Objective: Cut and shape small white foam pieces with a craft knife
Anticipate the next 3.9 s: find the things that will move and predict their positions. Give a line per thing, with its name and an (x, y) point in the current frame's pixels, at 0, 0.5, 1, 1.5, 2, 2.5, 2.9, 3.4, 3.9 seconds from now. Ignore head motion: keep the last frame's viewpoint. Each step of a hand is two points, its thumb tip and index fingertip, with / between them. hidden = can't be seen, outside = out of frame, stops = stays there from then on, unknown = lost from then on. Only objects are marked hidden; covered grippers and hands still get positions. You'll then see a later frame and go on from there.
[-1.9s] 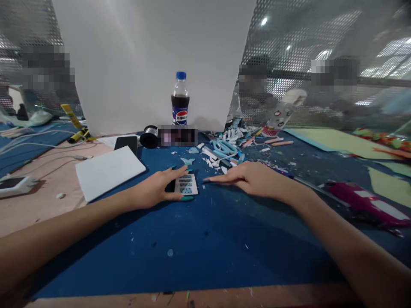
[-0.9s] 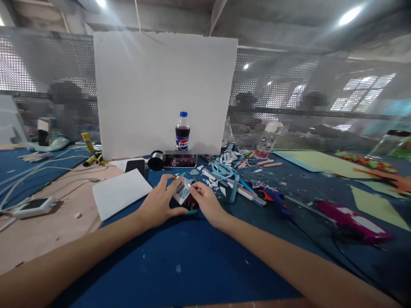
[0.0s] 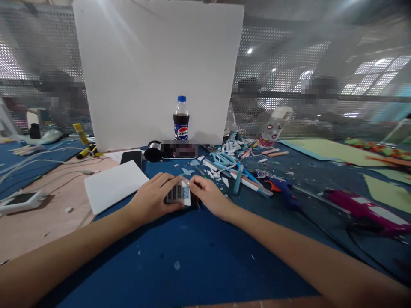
small white foam piece with blue pattern: (179, 194) (178, 193) (176, 192) (176, 191) (176, 190) (176, 185) (176, 184) (181, 197) (181, 198)
thin white foam strip: (185, 181) (186, 181) (191, 186) (193, 181) hidden hidden hidden hidden hidden
left hand: (182, 202)/(183, 178) (182, 203)/(179, 181) (182, 199)/(177, 180) (182, 199)/(177, 178) (181, 198)/(175, 176) (182, 197)/(175, 169) (177, 194)/(174, 169) (180, 206)/(185, 182) (179, 201)/(186, 181)
right hand: (186, 182)/(192, 192) (186, 182)/(195, 194) (189, 179)/(196, 192) (193, 175)/(196, 186) (189, 179)/(184, 173) (184, 190)/(183, 184) (185, 189)/(182, 185) (225, 153)/(226, 151) (238, 165)/(239, 161)

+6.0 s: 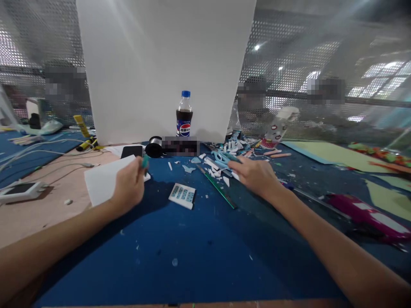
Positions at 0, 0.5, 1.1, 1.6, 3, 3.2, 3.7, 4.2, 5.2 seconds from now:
small white foam piece with blue pattern: (182, 195) (183, 197) (174, 201) (177, 198) (177, 199) (177, 198) (176, 199) (180, 200) (181, 199)
teal pen-style craft knife: (234, 159) (233, 158) (208, 176) (208, 179) (204, 186) (204, 186) (208, 181) (208, 181) (202, 185)
small translucent knife cap: (143, 164) (171, 180) (166, 182) (167, 188) (166, 190) (165, 190) (166, 188) (165, 184) (165, 184)
left hand: (149, 166)/(150, 174) (178, 208)/(180, 178) (175, 209)/(169, 186) (174, 210)/(168, 193) (173, 211)/(168, 195) (173, 211)/(168, 195) (171, 213)/(170, 194) (171, 211)/(175, 185) (173, 208)/(173, 187)
right hand: (230, 169)/(222, 168) (220, 166)/(227, 157) (202, 164)/(195, 176) (191, 177)/(198, 185) (189, 184)/(199, 192) (189, 183)/(199, 192) (194, 176)/(204, 186) (194, 176)/(203, 186) (187, 185)/(196, 190)

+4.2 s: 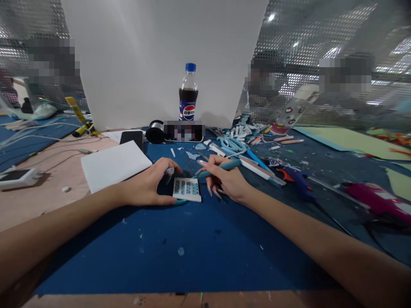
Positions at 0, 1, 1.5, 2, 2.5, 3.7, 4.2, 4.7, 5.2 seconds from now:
teal pen-style craft knife: (218, 169) (212, 173) (212, 174) (213, 173) (213, 175) (215, 174) (211, 180) stops
right hand: (203, 163)/(212, 174) (194, 172)/(203, 179) (195, 173)/(204, 179) (195, 172)/(205, 178) (194, 175)/(205, 182) (196, 171)/(206, 180) (192, 180)/(204, 188) (191, 183)/(202, 189) (190, 184)/(202, 189)

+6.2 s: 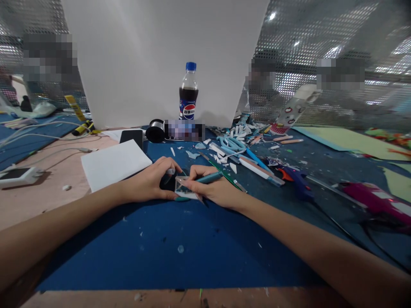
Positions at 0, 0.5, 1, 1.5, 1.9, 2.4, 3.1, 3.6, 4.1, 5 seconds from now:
teal pen-style craft knife: (204, 180) (206, 178) (206, 178) (209, 172) (203, 172) (206, 170) (205, 171) (207, 170) (227, 162) (197, 176)
small translucent knife cap: (171, 171) (171, 171) (171, 172) (171, 171) (171, 171) (171, 172) (171, 172) (172, 172) (172, 169) (179, 174)
left hand: (179, 196)/(183, 173) (179, 196)/(182, 174) (179, 196)/(183, 174) (180, 196)/(181, 174) (180, 196)/(180, 173) (180, 196)/(181, 174) (179, 196)/(181, 173) (180, 196)/(182, 173) (181, 190)/(183, 169) (171, 172)/(175, 179)
right hand: (185, 182)/(196, 187) (188, 179)/(201, 188) (187, 179)/(201, 186) (191, 170)/(200, 178) (185, 171)/(196, 178) (189, 167)/(199, 177) (189, 168)/(200, 178) (190, 167)/(202, 177) (212, 153)/(213, 162) (194, 180)/(202, 187)

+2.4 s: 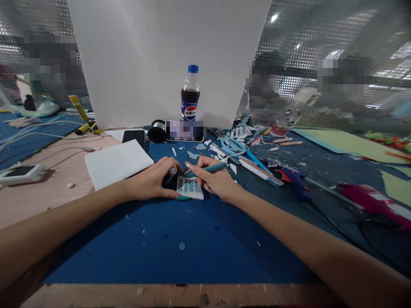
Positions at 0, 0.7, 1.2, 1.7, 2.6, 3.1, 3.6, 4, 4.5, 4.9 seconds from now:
small white foam piece with blue pattern: (189, 187) (190, 187) (191, 187) (190, 181) (190, 182) (190, 182) (190, 182) (190, 182) (190, 182) (188, 177)
teal pen-style craft knife: (207, 169) (206, 170) (208, 170) (227, 162) (198, 175) (200, 192) (202, 181) (228, 150) hidden hidden
small translucent knife cap: (173, 171) (173, 171) (173, 171) (174, 169) (181, 173) hidden hidden hidden hidden hidden
green transparent ruler: (208, 159) (208, 159) (208, 159) (208, 159) (208, 159) (208, 159) (208, 159) (208, 159) (217, 168) (214, 161)
left hand: (181, 195)/(182, 173) (180, 195)/(183, 173) (181, 195)/(184, 173) (182, 189)/(184, 169) (173, 171)/(176, 179) (175, 189)/(180, 195) (180, 187)/(186, 176) (186, 192)/(183, 153) (184, 188)/(185, 157) (184, 187)/(188, 165)
right hand: (191, 166)/(200, 177) (191, 168)/(201, 177) (192, 166)/(202, 177) (213, 153)/(214, 162) (195, 179)/(203, 186) (201, 198)/(208, 198) (205, 180)/(210, 178) (227, 151)/(233, 153) (213, 172)/(224, 163) (224, 171)/(221, 167)

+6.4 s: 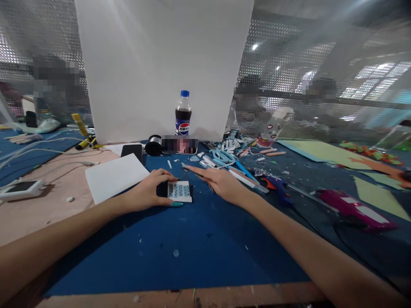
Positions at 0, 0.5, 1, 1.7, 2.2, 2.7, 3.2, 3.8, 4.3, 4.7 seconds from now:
left hand: (176, 202)/(180, 180) (177, 201)/(179, 165) (177, 202)/(180, 170) (177, 201)/(180, 173) stops
right hand: (207, 178)/(190, 166) (213, 184)/(194, 176) (213, 187)/(194, 182) (212, 187)/(194, 177) (214, 186)/(194, 183) stops

